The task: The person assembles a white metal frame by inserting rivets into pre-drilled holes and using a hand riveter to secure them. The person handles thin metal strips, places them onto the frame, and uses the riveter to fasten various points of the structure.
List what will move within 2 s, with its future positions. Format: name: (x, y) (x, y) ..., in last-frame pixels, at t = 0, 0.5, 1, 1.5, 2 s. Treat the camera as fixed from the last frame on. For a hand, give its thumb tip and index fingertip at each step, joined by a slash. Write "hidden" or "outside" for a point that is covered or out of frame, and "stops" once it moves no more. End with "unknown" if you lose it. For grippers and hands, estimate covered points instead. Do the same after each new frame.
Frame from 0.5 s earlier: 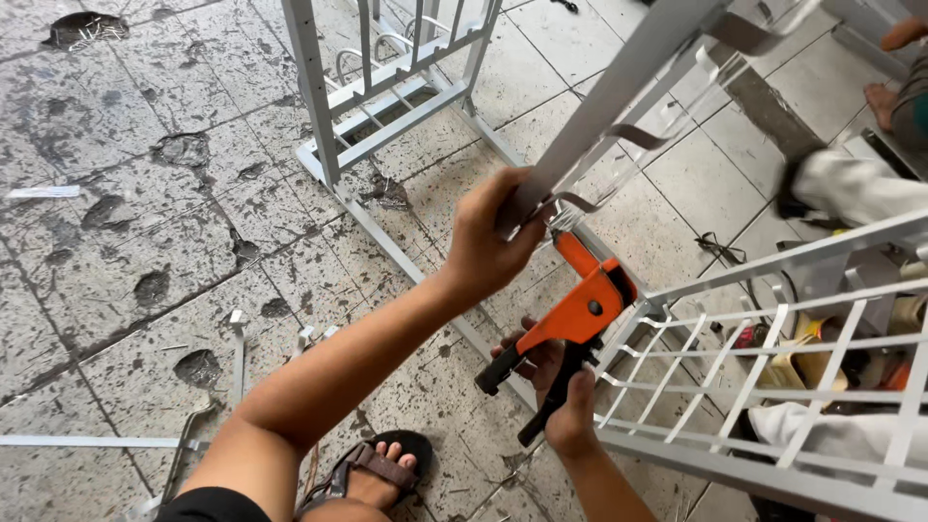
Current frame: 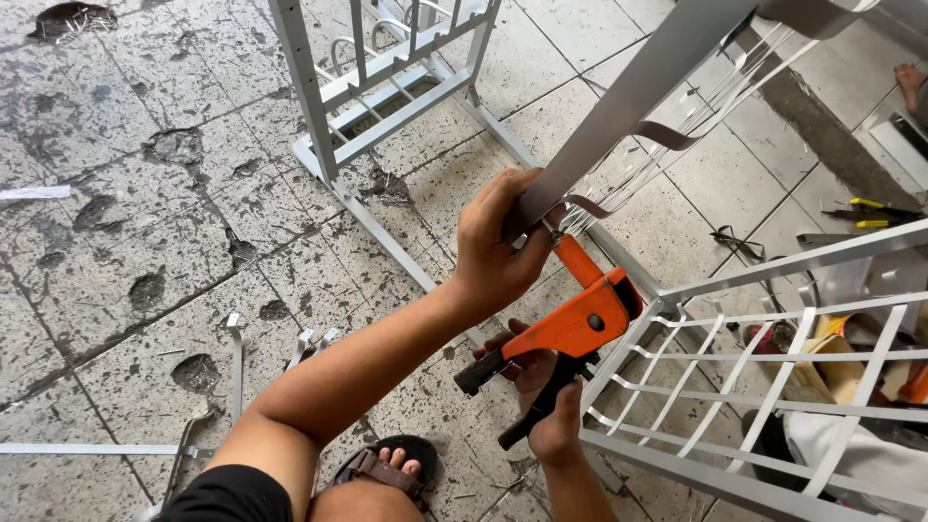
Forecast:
orange hand riveter with black grips: (574, 328) (577, 311) (574, 302) (582, 303) (582, 290)
left hand: (552, 209)/(550, 189) (539, 238)/(537, 183) (637, 346)/(546, 213) (655, 344)/(558, 219) (657, 333)/(567, 211)
right hand: (575, 382)/(513, 327) (557, 363)/(493, 331) (469, 388)/(476, 358) (466, 389)/(472, 347) (472, 366)/(501, 320)

